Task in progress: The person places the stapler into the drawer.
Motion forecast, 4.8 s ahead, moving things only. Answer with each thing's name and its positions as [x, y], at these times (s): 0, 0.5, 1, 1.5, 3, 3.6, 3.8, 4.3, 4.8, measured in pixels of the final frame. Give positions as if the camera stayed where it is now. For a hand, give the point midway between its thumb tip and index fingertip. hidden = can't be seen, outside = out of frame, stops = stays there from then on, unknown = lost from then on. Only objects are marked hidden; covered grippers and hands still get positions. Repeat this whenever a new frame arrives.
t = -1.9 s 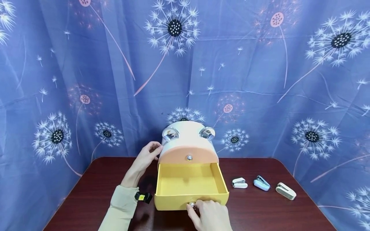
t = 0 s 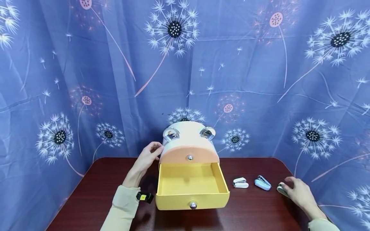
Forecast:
beige mini stapler: [284, 191] [286, 189] [284, 186] [274, 168] [198, 176] [183, 185] [181, 186] [175, 186] [173, 187]
right hand: [285, 181] [284, 190] [285, 188] [273, 170] [197, 180] [184, 186] [183, 187] [177, 189] [174, 188]

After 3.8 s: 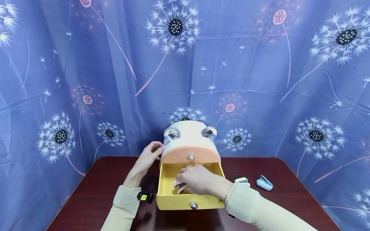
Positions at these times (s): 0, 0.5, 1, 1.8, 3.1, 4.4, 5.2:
beige mini stapler: [182, 186] [176, 187] stops
white mini stapler: [242, 182] [242, 182] [242, 182] [242, 182] [242, 182] [241, 185] [245, 170]
right hand: [184, 188] [178, 189] [175, 188] [178, 178] [251, 166] [240, 185] [243, 170]

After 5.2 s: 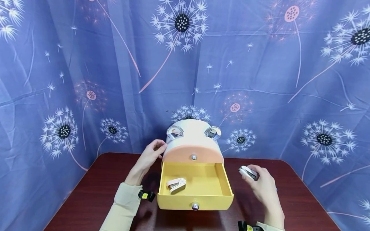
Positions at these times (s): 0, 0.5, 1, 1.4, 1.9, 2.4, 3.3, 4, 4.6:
white mini stapler: [249, 173] [243, 169] [225, 170] [207, 176] [198, 183] [196, 187] stops
right hand: [247, 172] [241, 167] [224, 170] [205, 176] [195, 185] [194, 190] [204, 176] [246, 177] [262, 181]

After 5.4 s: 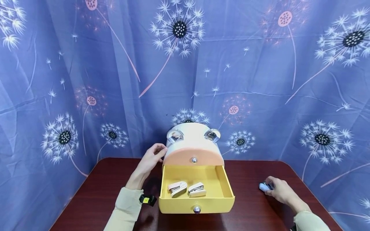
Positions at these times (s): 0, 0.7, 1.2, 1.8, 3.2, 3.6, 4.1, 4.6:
blue mini stapler: [267, 187] [261, 180] [242, 170] [220, 173] [206, 178] [205, 177] [206, 176] [208, 174]
right hand: [267, 188] [261, 182] [242, 174] [220, 178] [209, 178] [206, 181] [200, 186] [197, 206]

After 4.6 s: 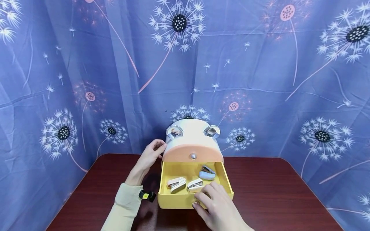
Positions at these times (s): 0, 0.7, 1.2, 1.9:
yellow drawer: [195, 186] [195, 186] [195, 179] [193, 168]
right hand: [195, 202] [196, 207] [197, 196] [193, 176]

